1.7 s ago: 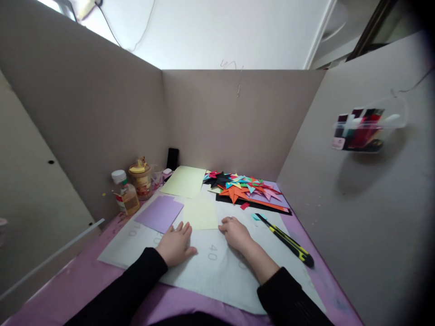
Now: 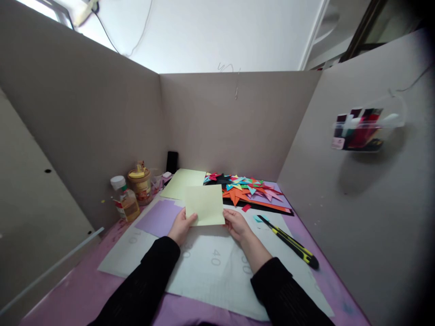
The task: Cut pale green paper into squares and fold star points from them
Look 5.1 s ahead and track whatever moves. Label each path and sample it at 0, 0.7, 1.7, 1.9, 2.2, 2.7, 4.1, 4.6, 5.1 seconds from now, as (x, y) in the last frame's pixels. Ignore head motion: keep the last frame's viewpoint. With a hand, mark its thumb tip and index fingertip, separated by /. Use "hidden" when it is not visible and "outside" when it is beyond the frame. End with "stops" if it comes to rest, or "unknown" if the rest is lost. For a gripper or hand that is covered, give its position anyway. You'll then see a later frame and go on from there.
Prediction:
pale green paper square: (205, 205) (205, 217) (203, 218) (204, 217) (204, 217) (204, 218) (207, 219) (206, 216) (208, 214)
black and yellow utility knife: (291, 244) (291, 244) (291, 244) (291, 244) (291, 244) (291, 244) (266, 223) (246, 227) (248, 228)
left hand: (198, 213)/(197, 206) (209, 227)/(209, 211) (202, 248)/(195, 234) (211, 246)/(205, 236) (227, 247)/(221, 233) (212, 254)/(207, 231) (202, 241)/(201, 221) (203, 236)/(213, 225) (210, 228)/(214, 218)
right hand: (222, 210)/(219, 212) (219, 222)/(222, 225) (220, 224)/(222, 225) (220, 224)/(222, 222) (220, 224)/(223, 220) (220, 224)/(223, 222) (258, 221)/(254, 211) (242, 231)/(230, 223) (240, 230)/(231, 223)

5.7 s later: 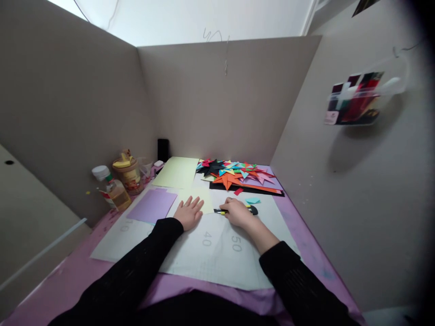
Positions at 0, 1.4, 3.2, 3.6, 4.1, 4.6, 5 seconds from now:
black and yellow utility knife: (236, 211) (233, 218) (257, 206) (261, 211) stops
pale green paper strip: hidden hidden hidden hidden (211, 204) (227, 200) (227, 200)
right hand: (228, 214)/(220, 210) (224, 220)/(221, 218) (252, 202)/(249, 198) (230, 204)/(227, 195) (225, 201)/(226, 191) (213, 201)/(215, 199) (209, 199)/(209, 204)

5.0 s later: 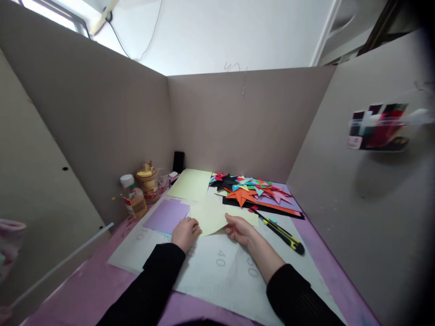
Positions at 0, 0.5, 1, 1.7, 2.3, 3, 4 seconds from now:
pale green paper square: (210, 218) (211, 220) (216, 203) (210, 219) (210, 217) (204, 215) (205, 210)
pale green paper strip: (245, 216) (245, 216) (245, 216) (245, 216) (245, 216) (235, 212) (222, 213)
purple paper square: (167, 216) (171, 217) (170, 196) (206, 224) hidden hidden hidden
left hand: (199, 229)/(199, 227) (162, 218)/(154, 210) (158, 202)/(154, 202) (201, 222)/(198, 214) (201, 215)/(199, 210) (199, 223)/(199, 212) (215, 225)/(211, 218)
right hand: (224, 214)/(224, 219) (231, 222)/(230, 223) (229, 215)/(232, 218) (222, 225)/(224, 218) (223, 214)/(221, 208) (233, 218)/(236, 210) (222, 210)/(221, 207)

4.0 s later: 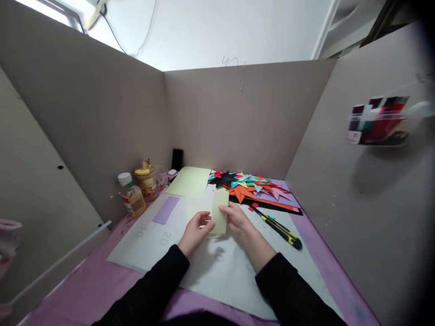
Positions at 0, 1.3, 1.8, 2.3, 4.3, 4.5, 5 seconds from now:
pale green paper square: (203, 208) (206, 218) (215, 212) (209, 223) (208, 218) (210, 209) (205, 213)
pale green paper strip: (220, 212) (166, 210) stops
light blue paper square: hidden (202, 225) (202, 225) (191, 219) (201, 212) (206, 206) hidden
left hand: (213, 223)/(210, 216) (177, 221)/(179, 214) (181, 217)/(180, 206) (196, 211)/(188, 206) (200, 213)/(196, 205) (197, 210)/(195, 200) (195, 209)/(191, 203)
right hand: (220, 208)/(219, 206) (217, 219)/(216, 217) (227, 216)/(224, 210) (221, 223)/(219, 213) unknown

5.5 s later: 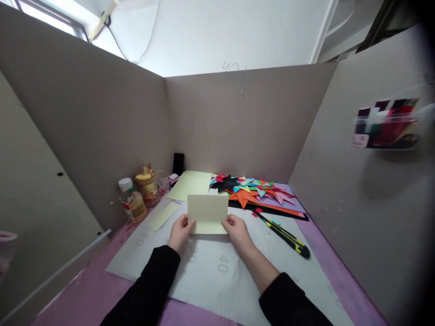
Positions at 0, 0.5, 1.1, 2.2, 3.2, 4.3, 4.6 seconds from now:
pale green paper square: (208, 215) (170, 213) (170, 210) stops
large pale green paper sheet: (190, 185) (190, 185) (190, 185) (190, 185) (192, 185) (214, 219) (222, 215)
left hand: (196, 221)/(194, 221) (154, 218)/(154, 217) (198, 201)/(204, 197) (201, 198)/(205, 191) (199, 201)/(201, 198) (204, 220)/(204, 221) (191, 210)/(196, 219)
right hand: (223, 222)/(224, 225) (217, 224)/(218, 225) (216, 230)/(214, 230) (216, 233)/(212, 229) (217, 234)/(212, 230) (234, 234)/(228, 233) (247, 229)/(245, 226)

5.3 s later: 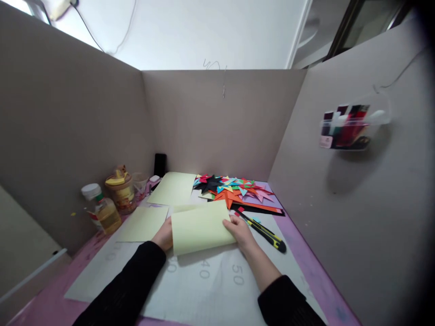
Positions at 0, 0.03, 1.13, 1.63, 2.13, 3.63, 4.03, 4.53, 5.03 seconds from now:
left hand: (189, 222)/(192, 218) (187, 220)/(190, 218) (185, 219)/(180, 225) (183, 217)/(184, 212) (183, 217)/(184, 212) stops
right hand: (224, 220)/(232, 227) (223, 220)/(231, 227) (231, 216)/(230, 215) (227, 219)/(232, 226) (228, 219)/(232, 225) (233, 214)/(236, 214) (233, 214)/(234, 214) stops

